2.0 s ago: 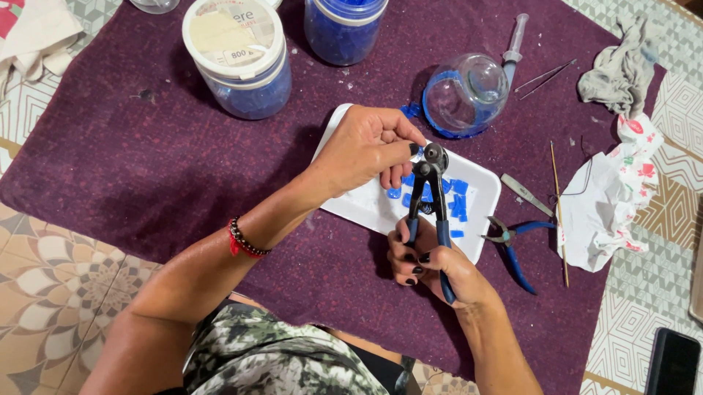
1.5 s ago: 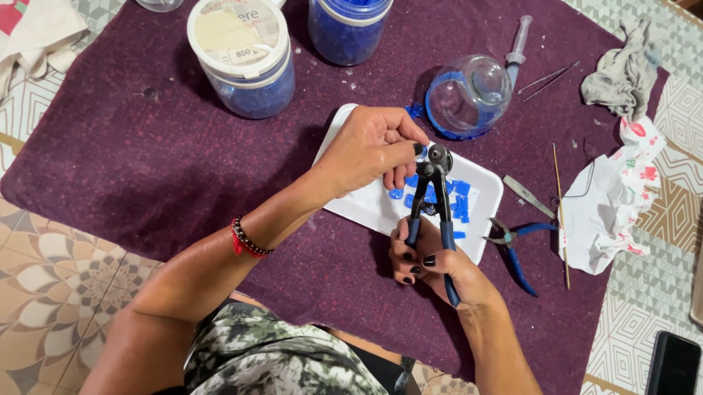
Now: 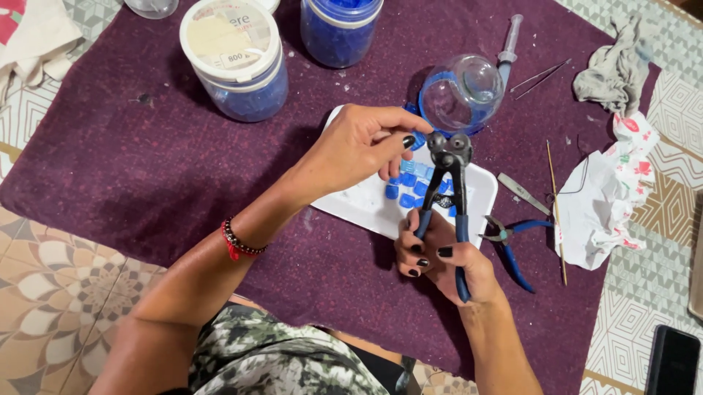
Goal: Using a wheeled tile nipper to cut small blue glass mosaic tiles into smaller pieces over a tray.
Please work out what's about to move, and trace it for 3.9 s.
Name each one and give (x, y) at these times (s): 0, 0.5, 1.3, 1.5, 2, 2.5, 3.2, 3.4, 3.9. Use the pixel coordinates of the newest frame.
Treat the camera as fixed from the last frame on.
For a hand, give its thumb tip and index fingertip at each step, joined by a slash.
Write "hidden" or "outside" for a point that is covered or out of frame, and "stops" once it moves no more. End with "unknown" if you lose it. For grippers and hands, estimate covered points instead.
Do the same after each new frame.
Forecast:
wheeled tile nipper with blue handles: (447, 192) (447, 188) (459, 184) (458, 185) (467, 185) (493, 176) (487, 177) (482, 179) (450, 188)
small blue glass tile: (416, 140) (413, 144) (398, 164) (394, 162) (394, 160) (394, 181) (395, 178) (395, 178) hidden
left hand: (404, 142)/(427, 132) (405, 143)/(413, 140) (394, 156)/(405, 152) (385, 154)/(399, 145) (380, 153)/(394, 138) (382, 172)/(401, 161) (384, 166)/(401, 154) (395, 156)/(416, 143) (413, 144)/(413, 135)
right hand: (441, 261)/(410, 228) (436, 257)/(413, 221) (444, 253)/(421, 218) (444, 252)/(423, 219) (451, 257)/(429, 221) (476, 240)/(461, 215) (471, 237)/(455, 213) (466, 238)/(450, 211) (450, 251)/(424, 225)

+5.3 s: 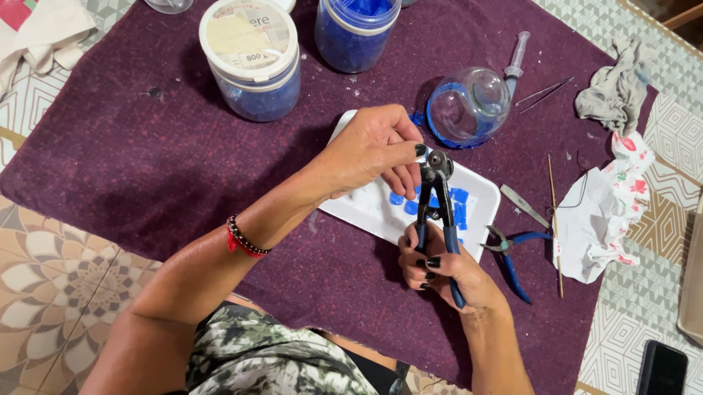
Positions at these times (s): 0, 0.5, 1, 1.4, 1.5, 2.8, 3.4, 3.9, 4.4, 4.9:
right hand: (429, 270)/(408, 243) (432, 271)/(410, 243) (425, 262)/(409, 244) (426, 265)/(407, 241) (424, 262)/(407, 242) (435, 278)/(401, 244) (425, 259)/(410, 245) (440, 276)/(400, 246) (435, 285)/(394, 248) (428, 267)/(406, 247)

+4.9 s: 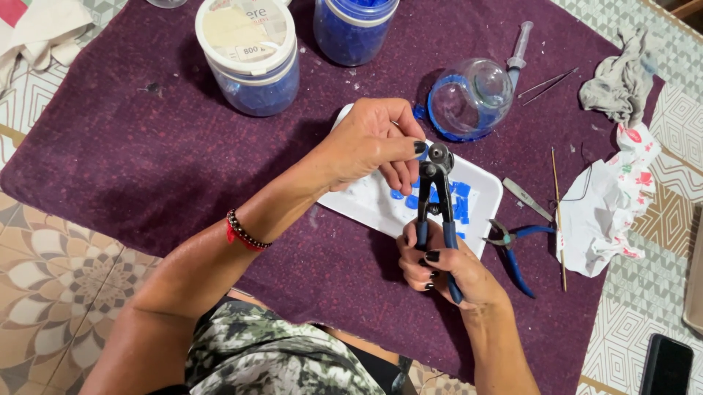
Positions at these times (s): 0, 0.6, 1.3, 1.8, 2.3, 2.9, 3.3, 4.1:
wheeled tile nipper with blue handles: (435, 197) (436, 198) (436, 204) (433, 201) (432, 205) (449, 195) (458, 186) (480, 184)
small blue glass tile: (423, 151) (423, 154) (421, 160) (417, 160) (415, 164) (424, 146) (424, 127) (424, 132)
left hand: (423, 151)/(425, 142) (422, 156)/(426, 148) (419, 160)/(424, 153) (417, 159)/(421, 153) (415, 162)/(419, 155) (423, 143)/(437, 126) (421, 132)/(424, 121) (419, 135)/(422, 122)
right hand: (429, 261)/(407, 242) (438, 267)/(408, 242) (443, 275)/(407, 245) (433, 265)/(411, 246) (437, 276)/(409, 250) (453, 257)/(426, 238) (459, 241)/(431, 223) (476, 246)/(444, 220)

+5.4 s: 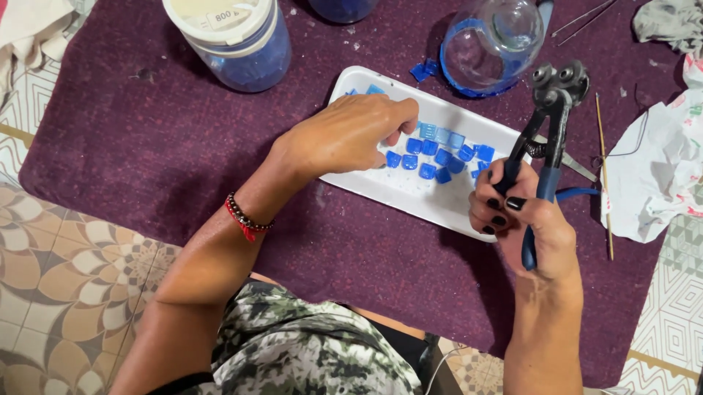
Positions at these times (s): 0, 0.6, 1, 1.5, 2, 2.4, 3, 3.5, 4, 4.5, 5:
wheeled tile nipper with blue handles: (542, 138) (536, 139) (532, 141) (519, 145) (484, 154) (456, 162) (448, 165) stops
small blue glass tile: (392, 160) (397, 157) (399, 158) (429, 148) (426, 98) (430, 102) (430, 107) stops
left hand: (367, 152)/(402, 135) (383, 154)/(396, 150) (390, 165)/(394, 149) (421, 150)/(426, 150) (420, 97)/(450, 82) (429, 108)/(439, 88) (425, 115)/(438, 99) stops
right hand: (511, 212)/(499, 185) (505, 211)/(494, 186) (501, 212)/(491, 185) (493, 214)/(477, 183) (476, 224)/(450, 195) (459, 236)/(428, 207) (450, 243)/(421, 212) (453, 240)/(422, 213) (450, 236)/(422, 212) (454, 241)/(422, 212) (445, 234)/(424, 212)

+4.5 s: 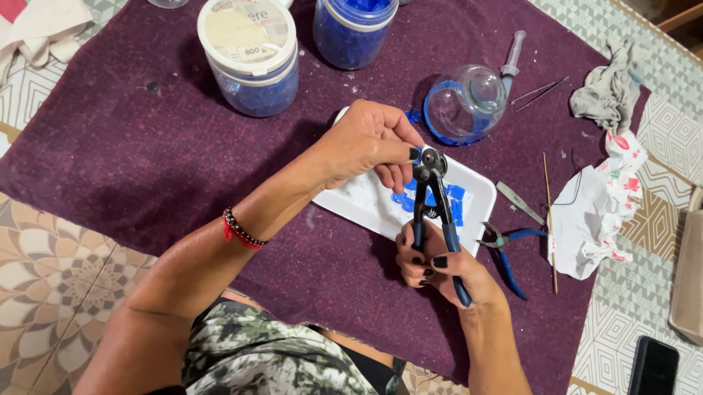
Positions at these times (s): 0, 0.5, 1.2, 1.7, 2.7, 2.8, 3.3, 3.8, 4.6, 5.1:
wheeled tile nipper with blue handles: (431, 202) (430, 200) (430, 199) (433, 199) (504, 186) (501, 186) (500, 185) (493, 189) (443, 197) (446, 195)
small blue glass tile: (417, 155) (418, 152) (420, 154) (422, 155) (401, 183) (392, 191) stops
small blue glass tile: hidden hidden hidden hidden hidden hidden hidden hidden (375, 152) (398, 157)
left hand: (413, 159)/(421, 149) (416, 157)/(423, 145) (418, 157)/(426, 146) (420, 159)/(424, 147) (394, 176)/(402, 184) (383, 179)/(391, 189) (365, 168)/(378, 169) (370, 188)/(382, 183) (360, 152)/(366, 154) (390, 155)/(404, 138)
right hand: (432, 268)/(404, 240) (424, 261)/(404, 241) (424, 257)/(404, 239) (430, 258)/(405, 235) (471, 241)/(464, 218) (469, 242)/(463, 218) (470, 242)/(462, 216) (463, 244)/(456, 219) (443, 252)/(422, 232) (443, 252)/(422, 230)

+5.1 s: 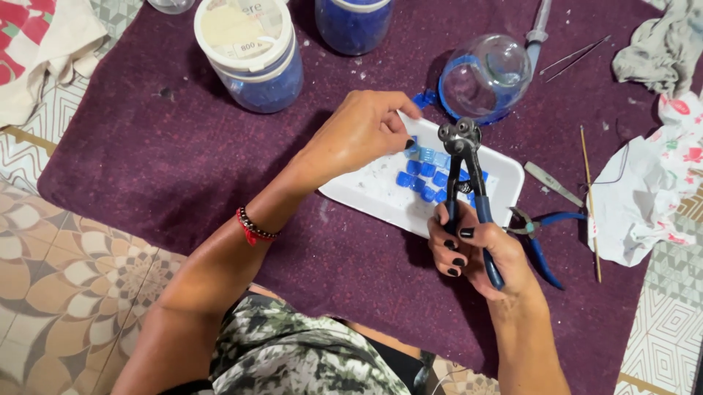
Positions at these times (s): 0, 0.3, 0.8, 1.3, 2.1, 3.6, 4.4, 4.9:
wheeled tile nipper with blue handles: (465, 179) (472, 175) (471, 175) (456, 181) (449, 185) (446, 186) stops
small blue glass tile: (412, 143) (420, 136) (421, 126) (431, 140) stops
left hand: (403, 141)/(417, 121) (412, 133)/(424, 122) (416, 112)/(426, 119) (426, 143)/(436, 126) (428, 136)/(434, 129) (422, 134)/(434, 127) stops
right hand: (463, 240)/(440, 217) (468, 234)/(446, 213) (467, 236)/(445, 215) (457, 250)/(431, 223) (449, 256)/(423, 230) (444, 253)/(419, 228) stops

